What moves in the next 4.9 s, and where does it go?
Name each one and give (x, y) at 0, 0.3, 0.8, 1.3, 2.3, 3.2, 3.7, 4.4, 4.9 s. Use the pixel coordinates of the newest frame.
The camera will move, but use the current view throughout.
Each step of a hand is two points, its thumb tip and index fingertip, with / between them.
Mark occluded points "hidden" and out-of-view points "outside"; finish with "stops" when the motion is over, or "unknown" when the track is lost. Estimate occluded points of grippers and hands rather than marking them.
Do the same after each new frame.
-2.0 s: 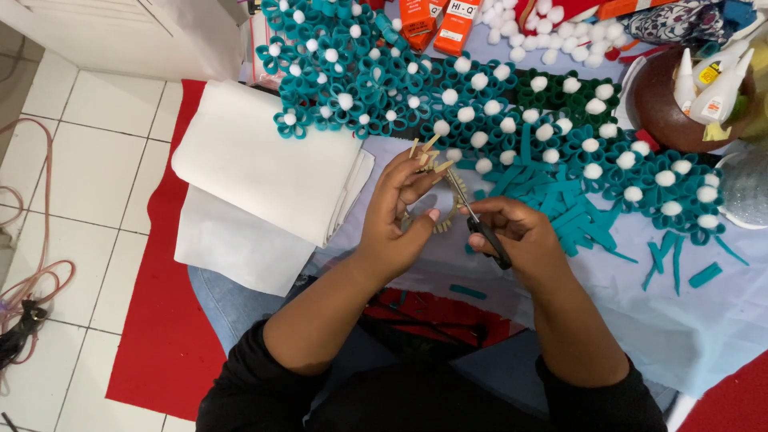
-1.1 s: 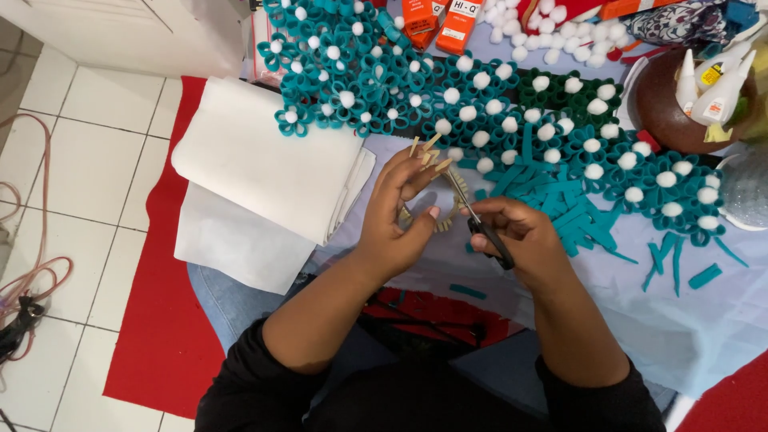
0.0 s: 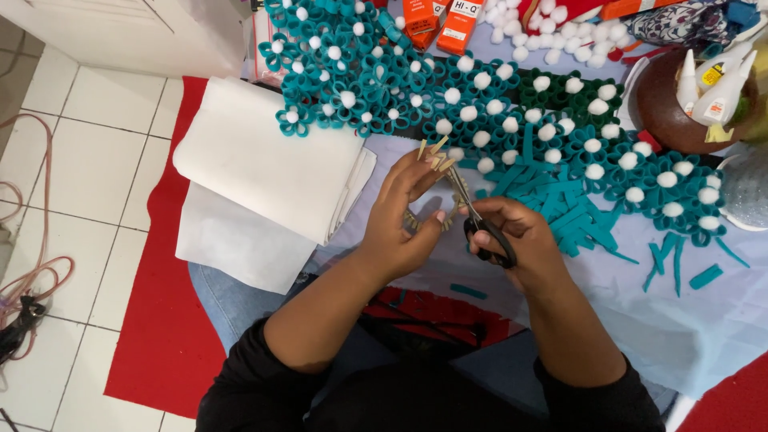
black-handled scissors: (474, 218) (475, 216) (470, 224) (471, 221) (463, 226) (460, 226) (482, 213) stops
left hand: (442, 207)/(435, 161) (438, 207)/(433, 161) (430, 209)/(410, 155) (440, 212)/(419, 156) (434, 201)/(418, 151) (419, 185)/(420, 149) (426, 194)/(415, 145) (433, 210)/(425, 152) (433, 209)/(428, 154)
right hand: (473, 234)/(473, 207) (475, 236)/(475, 208) (484, 245)/(473, 217) (484, 237)/(467, 213) (455, 248)/(461, 211) (453, 244)/(459, 212) (471, 234)/(481, 196) stops

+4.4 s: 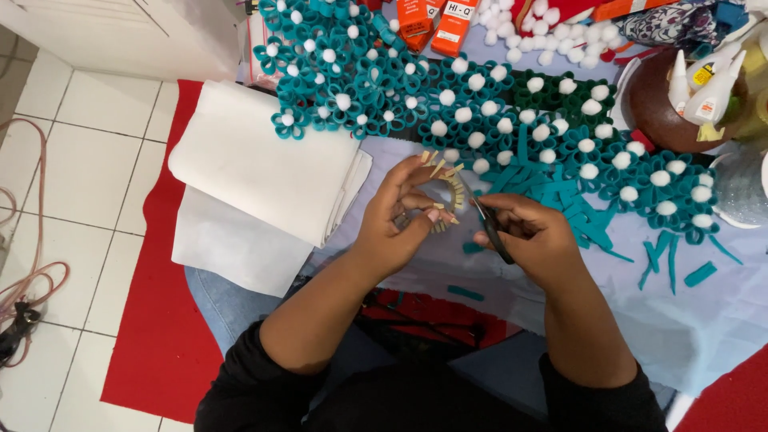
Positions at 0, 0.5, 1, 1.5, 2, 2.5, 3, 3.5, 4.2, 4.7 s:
black-handled scissors: (484, 215) (482, 212) (482, 207) (458, 236) (456, 246) (456, 244) (467, 252) (491, 225) stops
bunch of small yellow tape strips: (438, 166) (439, 165) (434, 162) (426, 163) (422, 164) (415, 157) (414, 155) (435, 175) (445, 185) (449, 185)
left hand: (431, 212)/(422, 155) (431, 211)/(425, 157) (427, 207)/(421, 155) (414, 198)/(419, 155) (408, 201)/(405, 159) (411, 196)/(402, 151) (406, 197)/(404, 149) (429, 210)/(424, 162) (437, 213)/(446, 179) (439, 213)/(449, 180)
right hand: (474, 237)/(480, 200) (474, 236)/(480, 200) (476, 231)/(483, 192) (459, 256)/(455, 226) (463, 256)/(448, 243) (458, 261)/(448, 236) (469, 273)/(457, 241) (480, 245)/(480, 203) (489, 254)/(488, 213) (485, 251)/(482, 212)

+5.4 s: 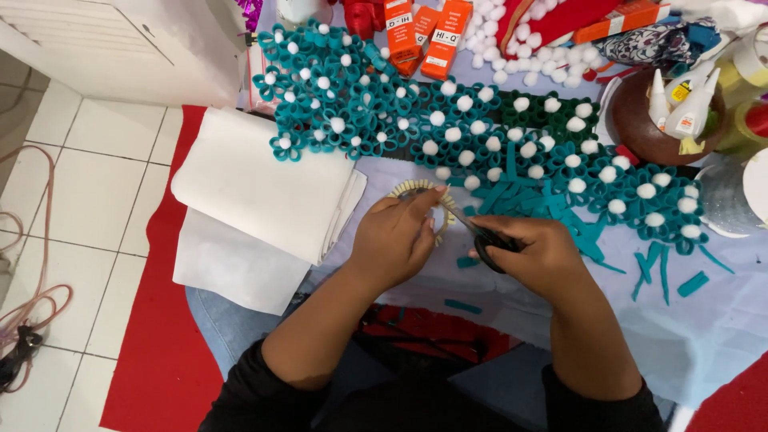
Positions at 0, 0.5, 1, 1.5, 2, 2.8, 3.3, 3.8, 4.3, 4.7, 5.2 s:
black-handled scissors: (476, 230) (480, 224) (458, 233) (458, 231) (458, 236) (477, 225) (468, 230) (468, 232) (466, 229) (468, 228) (530, 208)
bunch of small yellow tape strips: (442, 196) (411, 176) (410, 179) (416, 180) (415, 185) (410, 172) (426, 178) (429, 179) (432, 180) (428, 178) (456, 212)
left hand: (430, 218)/(442, 186) (403, 201)/(399, 163) (407, 204)/(399, 159) (410, 205)/(407, 171) (410, 207)/(410, 175) (411, 217)/(390, 161) (424, 239)/(397, 161) (426, 241)/(413, 166) (425, 237)/(421, 170) (422, 231)/(408, 160) (433, 253)/(438, 183)
right hand: (485, 252)/(469, 221) (486, 245)/(475, 207) (469, 252)/(458, 224) (464, 254)/(459, 219) (471, 247)/(457, 229) (466, 246)/(471, 210) (453, 249)/(463, 213) (458, 247)/(466, 216) (458, 242)/(465, 217) (461, 241)/(466, 214) (487, 227)/(518, 195)

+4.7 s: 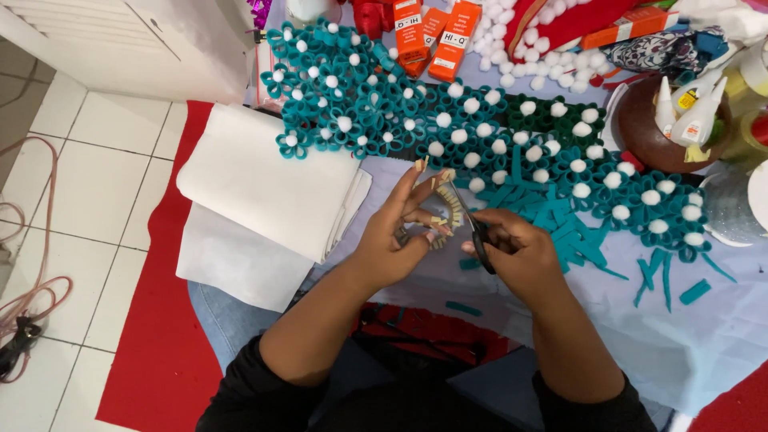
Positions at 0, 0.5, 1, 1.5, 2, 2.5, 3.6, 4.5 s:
black-handled scissors: (474, 230) (538, 212) (525, 212) (523, 214) (525, 218) (515, 219) (521, 215) (538, 200)
bunch of small yellow tape strips: (437, 179) (464, 214) (476, 226) (467, 226) (456, 211) (467, 209) (464, 210) (418, 161)
left hand: (428, 232)/(417, 160) (439, 255)/(446, 184) (447, 261)/(461, 197) (440, 259)/(443, 181) (443, 240)/(441, 174) (452, 247)/(469, 198) (460, 252)/(486, 231) (426, 234)/(390, 149)
right hand: (466, 243)/(472, 216) (494, 229)/(526, 198) (490, 229)/(516, 202) (489, 223)/(518, 206) (483, 228)/(519, 210) (479, 229)/(508, 213) (483, 215)/(516, 206) (507, 209)/(538, 173)

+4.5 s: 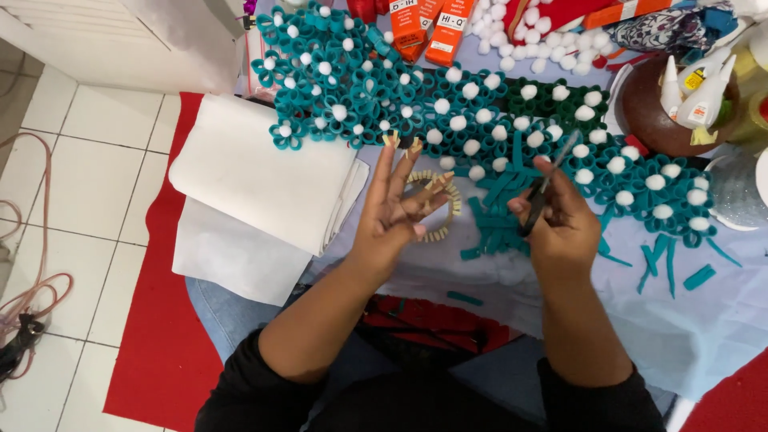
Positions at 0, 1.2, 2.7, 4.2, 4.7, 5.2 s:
black-handled scissors: (542, 188) (502, 196) stops
bunch of small yellow tape strips: (415, 152) (463, 205) (458, 208) (452, 210) (448, 203) (444, 195)
left hand: (426, 227)/(386, 140) (449, 236)/(451, 178) (438, 216)/(468, 180) (441, 221)/(468, 186) (446, 218)/(478, 187) (448, 219)/(484, 192)
right hand: (510, 199)/(542, 161) (482, 219)/(476, 214) (478, 228)/(469, 220) (474, 240)/(460, 228) (477, 238)/(463, 225) (486, 239)/(470, 226)

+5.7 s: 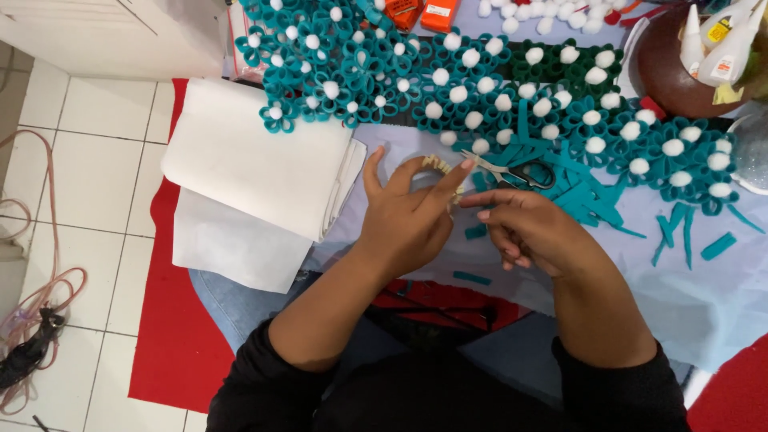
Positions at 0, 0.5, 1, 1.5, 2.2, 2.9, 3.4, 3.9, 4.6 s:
bunch of small yellow tape strips: (437, 164) (425, 161) (414, 158) (419, 153) (450, 180) (445, 174) stops
left hand: (442, 195)/(471, 154) (445, 196)/(481, 164) (434, 191)/(453, 146) (428, 187)/(434, 144) (447, 203)/(457, 159) (442, 196)/(468, 156) (439, 195)/(466, 156) (441, 199)/(471, 160) (449, 205)/(479, 182)
right hand: (483, 215)/(465, 202) (491, 209)/(471, 196) (465, 203)/(472, 199) (475, 209)/(470, 205) (473, 200)/(471, 189) (477, 213)/(467, 210) (473, 213)/(465, 206) (473, 212)/(464, 205) (502, 190)/(498, 172)

